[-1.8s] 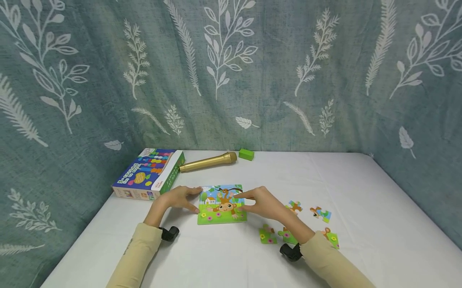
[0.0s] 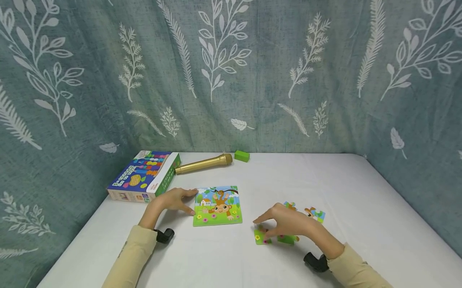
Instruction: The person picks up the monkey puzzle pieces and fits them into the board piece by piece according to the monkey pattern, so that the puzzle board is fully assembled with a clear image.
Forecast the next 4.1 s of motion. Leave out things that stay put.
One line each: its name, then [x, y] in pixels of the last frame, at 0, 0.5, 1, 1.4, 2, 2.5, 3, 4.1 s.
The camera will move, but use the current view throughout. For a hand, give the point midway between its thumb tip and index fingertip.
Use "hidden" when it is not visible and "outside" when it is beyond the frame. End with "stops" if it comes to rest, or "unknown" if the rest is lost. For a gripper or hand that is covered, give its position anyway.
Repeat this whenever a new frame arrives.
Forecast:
monkey head puzzle piece: [289, 205] [289, 205] [288, 209] [288, 208] [288, 209] [284, 207] [280, 201] [243, 198]
right hand: [264, 228] [279, 209] [289, 207] [292, 207] [287, 209] [285, 207] [282, 200] [247, 197]

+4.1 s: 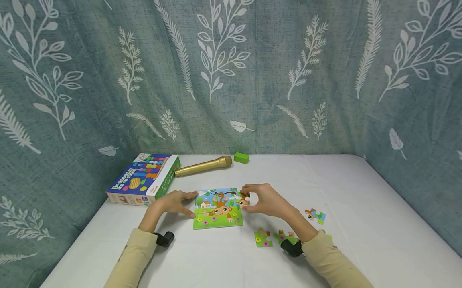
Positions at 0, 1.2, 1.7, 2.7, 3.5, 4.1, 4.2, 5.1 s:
monkey head puzzle piece: [243, 200] [221, 205] stops
right hand: [247, 199] [224, 204] [221, 206] [221, 205] [234, 202] [254, 199] [258, 199] [290, 199]

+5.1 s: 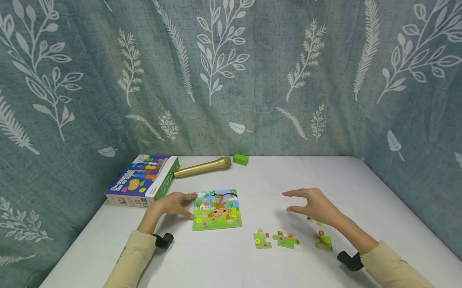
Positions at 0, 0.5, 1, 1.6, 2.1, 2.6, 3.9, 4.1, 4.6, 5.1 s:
blue monkey ear puzzle piece: [315, 217] [315, 217] [315, 217] [314, 217] [314, 216] [307, 212] [262, 204] [255, 203] [239, 204] [231, 204]
right hand: [289, 200] [305, 206] [318, 212] [321, 218] [321, 215] [315, 210] [271, 201] [265, 200] [250, 201] [240, 199]

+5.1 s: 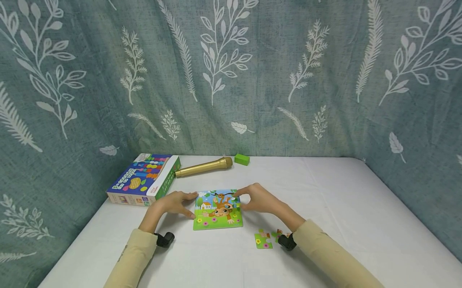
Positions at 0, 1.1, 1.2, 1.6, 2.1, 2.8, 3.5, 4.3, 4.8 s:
right hand: [242, 199] [237, 203] [237, 204] [238, 205] [233, 205] [233, 205] [251, 209] [265, 226] [268, 235]

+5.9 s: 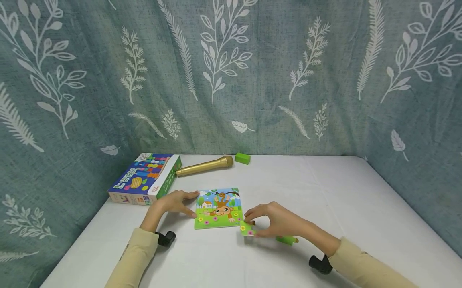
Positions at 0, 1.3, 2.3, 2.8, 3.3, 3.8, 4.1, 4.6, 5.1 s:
green corner puzzle piece with two flowers: [248, 228] [212, 217] [204, 219] stops
right hand: [254, 226] [220, 214] [212, 217] [212, 216] [215, 214] [238, 218] [255, 223] [283, 230] [295, 233]

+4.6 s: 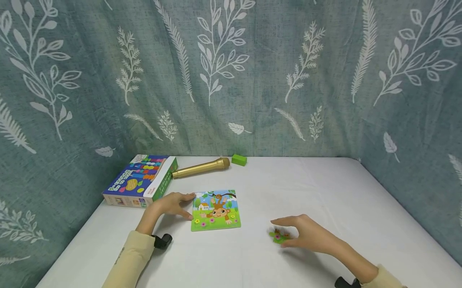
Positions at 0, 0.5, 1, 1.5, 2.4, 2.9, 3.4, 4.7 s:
green edge puzzle piece with pink flower: [281, 236] [281, 236] [282, 239] [281, 238] [241, 217] [226, 208] [215, 201] [219, 217]
right hand: [279, 231] [292, 234] [286, 237] [286, 232] [249, 214] [233, 207] [221, 203] [225, 220]

